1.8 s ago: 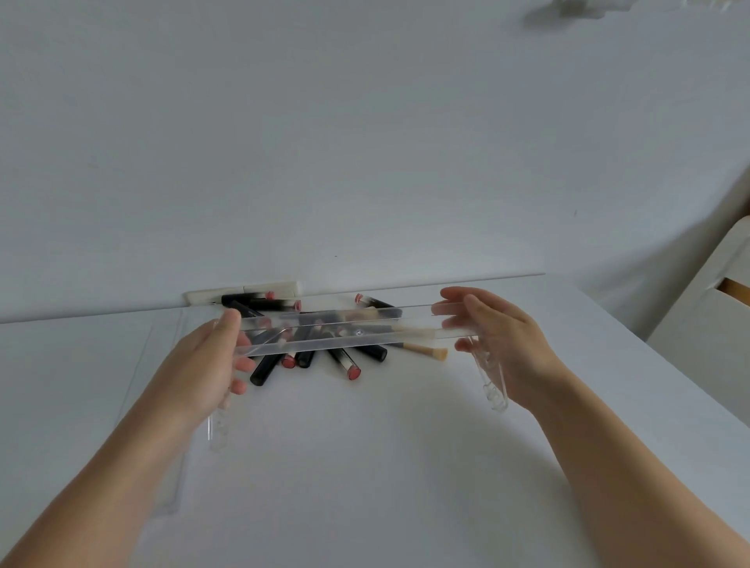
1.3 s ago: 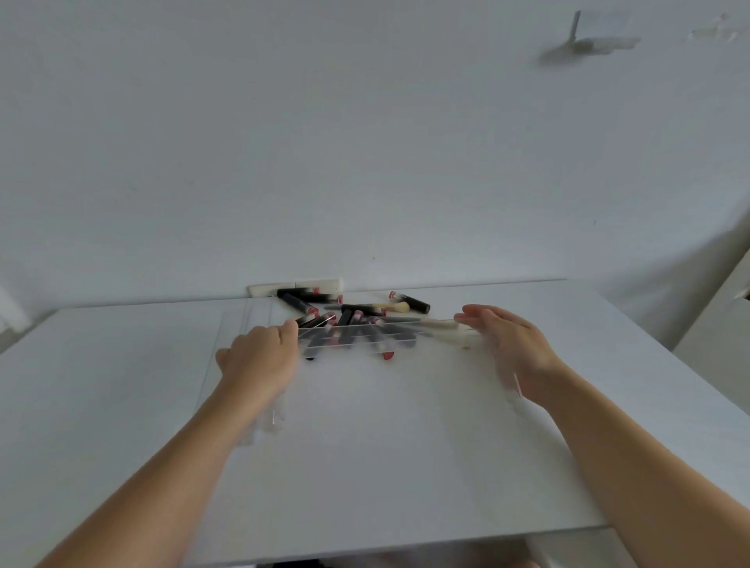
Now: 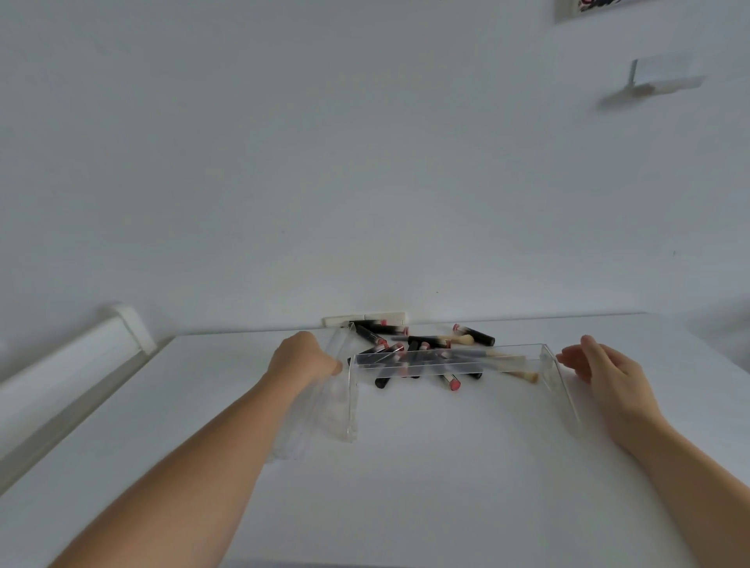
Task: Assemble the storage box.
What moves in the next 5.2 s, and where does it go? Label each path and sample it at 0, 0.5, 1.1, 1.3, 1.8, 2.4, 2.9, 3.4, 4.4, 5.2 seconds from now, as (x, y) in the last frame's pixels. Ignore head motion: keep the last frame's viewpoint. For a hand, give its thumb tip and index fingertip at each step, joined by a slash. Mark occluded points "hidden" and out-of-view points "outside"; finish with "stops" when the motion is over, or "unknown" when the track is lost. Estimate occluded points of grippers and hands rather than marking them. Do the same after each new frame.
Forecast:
clear acrylic shelf: (314, 396) (299, 380) (450, 358) (461, 365) (453, 374) (447, 373) (447, 380) (448, 383) (449, 384) (444, 389)
left hand: (334, 371)/(313, 364) (313, 343)/(307, 353) (454, 359)/(446, 365) (464, 368)/(456, 373) (395, 384)/(385, 341) (379, 372)/(363, 333) (363, 367)/(363, 344) (366, 369)/(363, 345) (356, 379)/(360, 342) (351, 376)/(360, 342)
right hand: (586, 339)/(563, 357) (571, 344)/(555, 358) (536, 361)/(533, 326) (536, 373)/(530, 353) (520, 377)/(514, 359) (519, 374)/(521, 329) (539, 349)/(534, 334) (544, 356)/(537, 335) (543, 356)/(540, 335) (549, 386)/(541, 348)

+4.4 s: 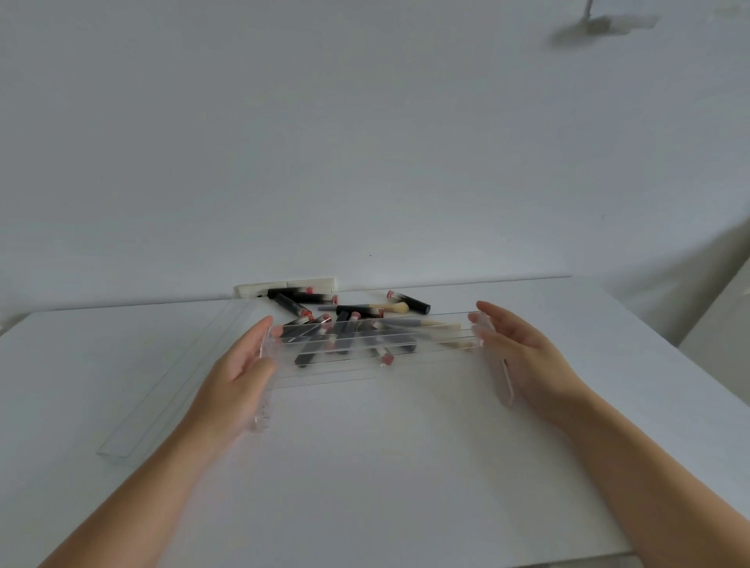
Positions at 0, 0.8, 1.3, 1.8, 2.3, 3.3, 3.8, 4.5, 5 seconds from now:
clear acrylic shelf: (182, 377) (182, 377) (182, 377) (182, 377) (182, 377) (318, 332) (381, 389) (383, 379) (382, 389)
left hand: (270, 361)/(275, 316) (264, 356)/(273, 317) (266, 364)/(274, 315) (272, 355)/(272, 317) (273, 355)/(275, 319) (288, 349)/(301, 311) (363, 389)/(381, 349) (358, 405)/(377, 365) (308, 385)/(291, 330)
right hand: (480, 325)/(477, 303) (484, 356)/(477, 316) (479, 338)/(480, 304) (482, 347)/(483, 308) (488, 337)/(484, 304) (510, 312)/(506, 286) (479, 394)/(473, 348) (477, 404)/(471, 364) (481, 411)/(471, 380)

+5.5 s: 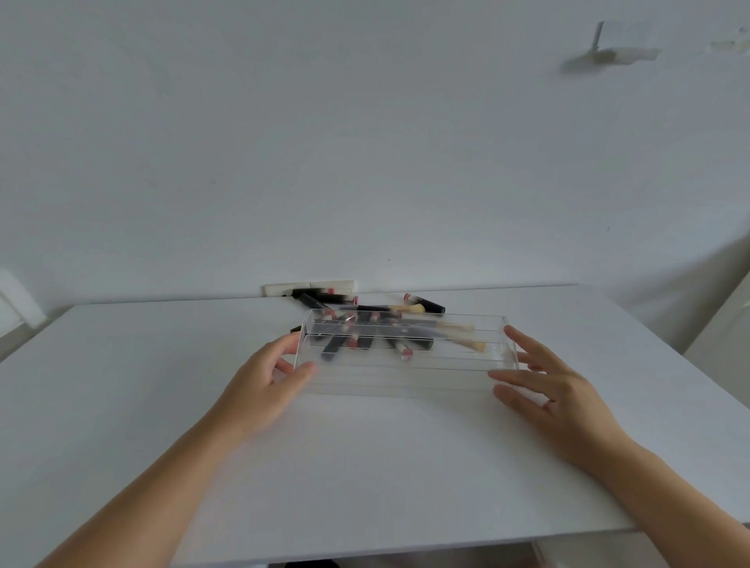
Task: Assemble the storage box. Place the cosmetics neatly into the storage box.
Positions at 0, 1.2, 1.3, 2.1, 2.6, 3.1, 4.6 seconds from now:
clear acrylic storage rack: (404, 343) (404, 354) (404, 357) (402, 361) (392, 362) (396, 369) (420, 394)
clear acrylic shelf: (405, 357) (405, 366) (405, 368) (402, 371) (392, 372) (396, 377) (420, 401)
clear acrylic shelf: (404, 379) (406, 391) (407, 395) (402, 397) (395, 398) (399, 405) (423, 425)
bunch of lipsticks and a makeup brush: (397, 308) (397, 308) (397, 308) (397, 308) (397, 308) (397, 308) (369, 310)
left hand: (313, 364)/(311, 334) (299, 393)/(301, 354) (298, 397)/(302, 356) (325, 401)/(334, 381) (338, 387)/(342, 331) (342, 388)/(344, 334) (337, 308)/(335, 295)
right hand: (502, 391)/(486, 374) (507, 360)/(496, 356) (508, 360)/(497, 353) (471, 379)/(458, 364) (463, 383)/(451, 335) (458, 366)/(448, 335) (368, 320)/(363, 307)

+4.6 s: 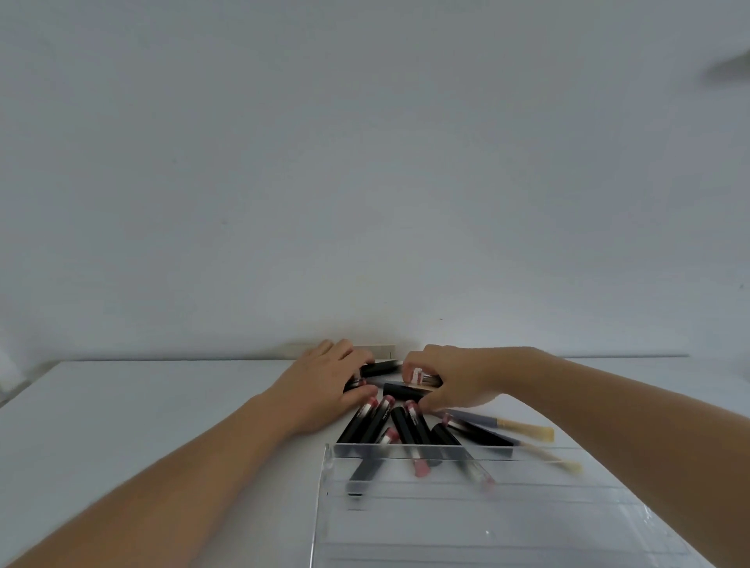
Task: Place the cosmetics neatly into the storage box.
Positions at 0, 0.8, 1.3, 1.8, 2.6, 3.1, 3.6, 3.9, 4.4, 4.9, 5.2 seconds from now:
black lipstick with pink end: (352, 375) (358, 357) (386, 443) (425, 488) (445, 491) (431, 494) (411, 489) stops
black lipstick with coral end: (354, 384) (356, 362) (383, 451) (420, 497) (445, 515) (443, 520) (421, 510) stops
black lipstick with red end: (380, 368) (384, 357) (433, 436) (471, 475) (501, 496) (500, 487) stops
bunch of lipsticks and a makeup brush: (416, 388) (417, 363) (542, 454) (560, 498) (596, 529) (602, 536) (571, 520) stops
bunch of black lipsticks: (368, 433) (368, 433) (368, 433) (368, 433) (368, 433) (368, 433) (375, 414) (370, 414) (355, 396) (463, 511) (489, 565)
bunch of makeup brushes and lipsticks: (492, 436) (492, 436) (492, 436) (492, 436) (492, 436) (492, 436) (479, 430) (477, 421) (484, 430) (546, 395) (625, 542)
left hand: (375, 384)/(371, 362) (375, 362)/(363, 364) (415, 448)/(406, 431) (456, 490)/(433, 485) (485, 558)/(484, 440) (467, 498)/(452, 414) (404, 431)/(355, 405) (384, 422)/(360, 398) (355, 401)/(348, 396) (481, 517)/(472, 496) outside/(484, 552)
right hand: (415, 402)/(407, 381) (414, 367)/(419, 367) (548, 456)/(538, 450) (579, 497)/(563, 487) (574, 519)/(562, 480) (621, 495)/(549, 446) (454, 448)/(463, 403) (469, 437)/(473, 417) (475, 432)/(494, 426) (527, 395)/(534, 396) (597, 531)/(616, 537)

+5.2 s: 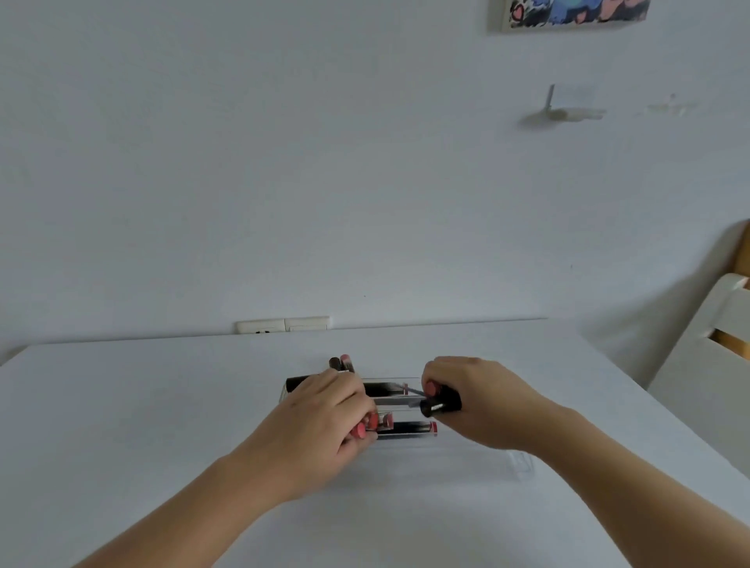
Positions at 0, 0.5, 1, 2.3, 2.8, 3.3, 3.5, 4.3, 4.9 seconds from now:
black lipstick with pink end: (305, 384) (305, 384) (305, 384) (305, 384) (305, 384) (305, 384) (305, 384) (305, 384) (321, 370)
bunch of black lipsticks: (367, 423) (365, 423) (362, 420) (356, 431) (327, 426) stops
bunch of makeup brushes and lipsticks: (443, 401) (435, 421) (435, 417) (430, 412) (405, 397) stops
pair of black lipsticks: (341, 364) (341, 364) (341, 364) (341, 364) (341, 364) (342, 356) (349, 312) (416, 445) (382, 430)
left hand: (374, 431)/(368, 422) (380, 444)/(374, 406) (369, 424)/(366, 400) (377, 466)/(358, 391) (305, 348)/(310, 335) (301, 364)/(314, 387) (301, 365)/(314, 389) (304, 365)/(314, 393) (332, 370)/(345, 344)
right hand: (435, 403)/(440, 400) (408, 435)/(424, 406) (419, 422)/(419, 390) (424, 440)/(423, 400) (342, 339)/(374, 343) (335, 360)/(354, 364) (352, 311)/(360, 315) (431, 451)/(424, 425) (356, 373)/(355, 357)

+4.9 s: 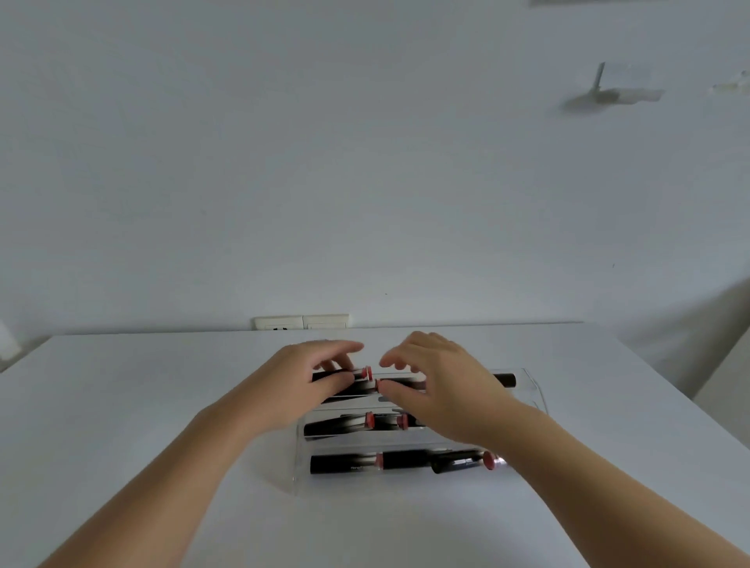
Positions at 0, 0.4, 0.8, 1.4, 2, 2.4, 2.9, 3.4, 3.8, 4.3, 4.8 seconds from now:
black lipstick with pink end: (342, 376) (339, 374) (332, 348) (313, 364) stops
black lipstick with coral end: (349, 389) (349, 388) (369, 369) (352, 366) (338, 365) stops
left hand: (352, 373)/(367, 347) (350, 373)/(360, 372) (336, 358)/(341, 349) (322, 374)/(324, 358) (321, 387)/(325, 368) (318, 384)/(324, 366) (321, 386)/(326, 371) (339, 381)/(340, 358) stops
right hand: (379, 380)/(378, 361) (364, 387)/(370, 380) (379, 360)/(379, 350) (344, 366)/(342, 350) (334, 378)/(329, 349) (335, 380)/(323, 327) (329, 384)/(322, 329) (391, 366)/(386, 357) (376, 384)/(369, 374) (370, 388)/(357, 382) (377, 362)/(366, 354)

